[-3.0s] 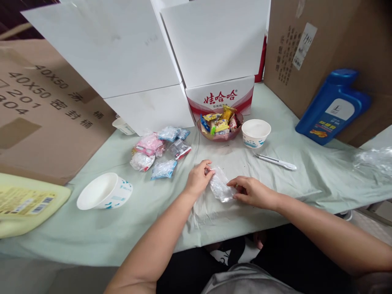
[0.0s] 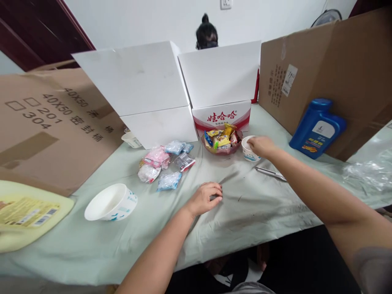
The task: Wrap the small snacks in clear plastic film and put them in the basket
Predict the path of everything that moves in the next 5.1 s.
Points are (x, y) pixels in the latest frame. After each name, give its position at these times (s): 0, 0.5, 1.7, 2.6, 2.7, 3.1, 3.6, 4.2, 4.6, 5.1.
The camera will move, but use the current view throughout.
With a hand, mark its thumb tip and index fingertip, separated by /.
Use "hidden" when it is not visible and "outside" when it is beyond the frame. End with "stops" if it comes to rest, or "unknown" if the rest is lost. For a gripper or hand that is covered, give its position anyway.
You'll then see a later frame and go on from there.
clear plastic film: (170, 180) (170, 180) (227, 188) (219, 185) (219, 187) (224, 187) (231, 190) (222, 199) (232, 203) (225, 209)
light blue snack packet: (170, 180) (170, 180) (227, 189) (230, 187) (229, 188) (226, 187) (233, 189) (231, 191) (232, 187) (231, 193)
white utility knife: (271, 173) (271, 173) (252, 180) (274, 173) stops
left hand: (222, 197)/(223, 198) (199, 180)/(201, 174) (219, 196)/(221, 184) (204, 184)/(200, 183) (199, 183)/(196, 180) (219, 191)/(222, 186) (221, 195)/(224, 200) (221, 222)/(219, 226) (217, 199)/(228, 188) (208, 184)/(211, 182)
right hand: (249, 142)/(249, 143) (257, 150)/(258, 152) (258, 181)/(251, 180) (240, 187)/(241, 189) (241, 185)/(242, 187) (231, 194)/(225, 189) (253, 190)/(254, 188) (252, 204)/(253, 207) (257, 202)/(257, 204) (251, 207)/(252, 203)

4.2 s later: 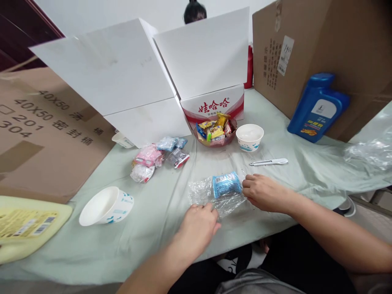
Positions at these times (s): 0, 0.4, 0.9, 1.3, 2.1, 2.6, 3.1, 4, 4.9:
clear plastic film: (217, 193) (228, 197) (221, 204) (220, 210) (221, 203) (219, 199) (216, 195) (219, 190) (219, 182)
light blue snack packet: (226, 185) (226, 180) (226, 186) (224, 187) (210, 175) (202, 120) (218, 123) stops
left hand: (218, 217)/(215, 220) (213, 193)/(223, 182) (202, 179)/(204, 177) (202, 188)/(200, 180) (211, 180)/(209, 170) (201, 112)/(198, 114) (206, 179)/(208, 173) (204, 232)/(208, 223) (191, 182)/(191, 179)
right hand: (249, 195)/(250, 199) (253, 193)/(254, 196) (247, 199)/(248, 194) (233, 179)/(227, 168) (230, 185)/(227, 171) unknown

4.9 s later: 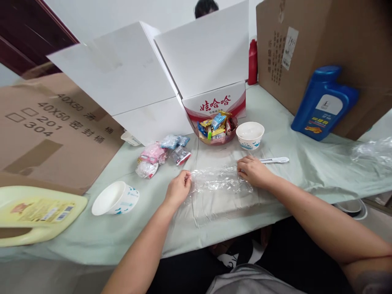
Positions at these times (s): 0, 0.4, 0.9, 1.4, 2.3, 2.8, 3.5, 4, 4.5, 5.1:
clear plastic film: (217, 180) (219, 180) (219, 183) (225, 187) (224, 183) (220, 185) (220, 186) (219, 181) (220, 179) (232, 189)
left hand: (191, 179)/(190, 176) (193, 178)/(191, 177) (187, 174)/(185, 168) (223, 196)/(227, 181) (205, 193)/(204, 186) (195, 208)/(195, 207) (187, 205)/(190, 206) (191, 184)/(189, 184) (193, 177)/(191, 176) (229, 208)/(231, 191)
right hand: (239, 171)/(239, 172) (242, 169)/(241, 169) (246, 171)/(242, 171) (242, 165)/(244, 167) (251, 197)/(245, 183) (257, 194)/(253, 195) (256, 200)/(258, 201) (252, 179)/(250, 180) (247, 173)/(248, 171) (250, 197)/(241, 190)

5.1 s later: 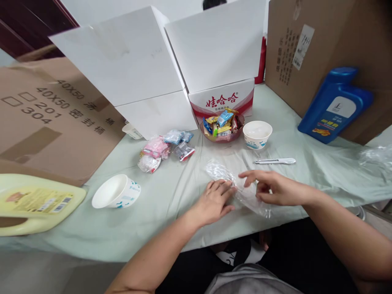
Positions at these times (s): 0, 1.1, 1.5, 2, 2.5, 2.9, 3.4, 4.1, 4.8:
clear plastic film: (239, 188) (239, 182) (239, 179) (233, 191) (231, 180) (229, 181) (247, 177) (252, 130) (257, 133)
clear plastic film: (183, 151) (183, 151) (183, 151) (183, 151) (183, 151) (183, 151) (183, 151) (183, 151) (194, 149)
dark brown and red snack packet: (184, 152) (184, 152) (184, 152) (184, 152) (184, 152) (184, 152) (184, 152) (184, 152) (194, 149)
white utility knife: (276, 161) (276, 161) (276, 161) (276, 161) (276, 161) (276, 161) (276, 161) (276, 161) (268, 163)
left hand: (234, 207)/(237, 189) (235, 216)/(243, 204) (230, 202)/(235, 194) (225, 197)/(232, 189) (226, 190)/(230, 181) (216, 179)/(217, 178) (215, 179)/(217, 182) (218, 187)/(222, 184) (194, 152)/(194, 147)
right hand: (258, 196)/(249, 189) (236, 189)/(231, 173) (235, 201)/(232, 180) (243, 201)/(234, 203) (238, 177)/(235, 167) (223, 200)/(222, 176) (250, 185)/(236, 177) (247, 133)/(247, 130) (273, 164)/(270, 161)

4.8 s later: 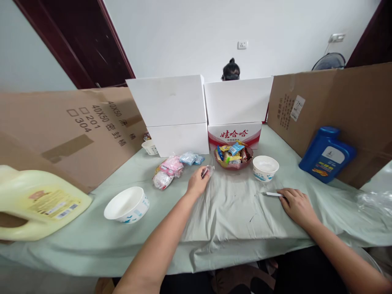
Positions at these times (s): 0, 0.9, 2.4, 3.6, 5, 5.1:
clear plastic film: (207, 171) (229, 197) (230, 198) (245, 215) (227, 217) (224, 222)
dark brown and red snack packet: (207, 171) (229, 197) (235, 197) (243, 178) (238, 158) (238, 158)
white utility knife: (276, 194) (264, 193) (287, 196) stops
left hand: (208, 175)/(208, 170) (219, 195)/(221, 188) (218, 196)/(220, 187) (231, 217)/(221, 193) (217, 219)/(213, 195) (212, 216)/(209, 196)
right hand: (280, 196)/(277, 193) (267, 193)/(262, 191) (245, 194)/(246, 186) (246, 177)/(242, 172) (257, 232)/(246, 215) (261, 232)/(252, 216)

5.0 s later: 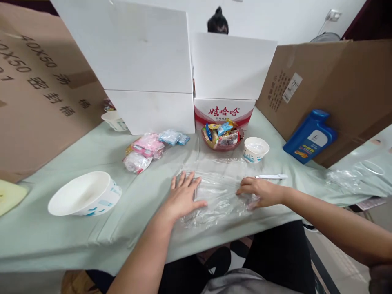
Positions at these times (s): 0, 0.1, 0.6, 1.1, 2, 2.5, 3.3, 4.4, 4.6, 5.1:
clear plastic film: (216, 198) (213, 203) (222, 195) (222, 184) (221, 181) (219, 184) (224, 183) (221, 183) (221, 183) (218, 180)
left hand: (206, 202)/(200, 178) (200, 199)/(196, 179) (199, 219)/(204, 215) (199, 187)/(197, 190) (193, 177)/(188, 172) (189, 179)/(191, 178) (212, 195)/(216, 180) (194, 179)/(193, 177) (194, 180)/(194, 176) (204, 181)/(207, 178)
right hand: (247, 211)/(236, 196) (251, 211)/(241, 197) (254, 196)/(252, 202) (247, 175)/(245, 172) (249, 173)/(248, 168) (248, 174)/(244, 172) (244, 177)/(240, 169) (244, 181)/(243, 175) (246, 177)/(244, 176) (236, 201)/(229, 178)

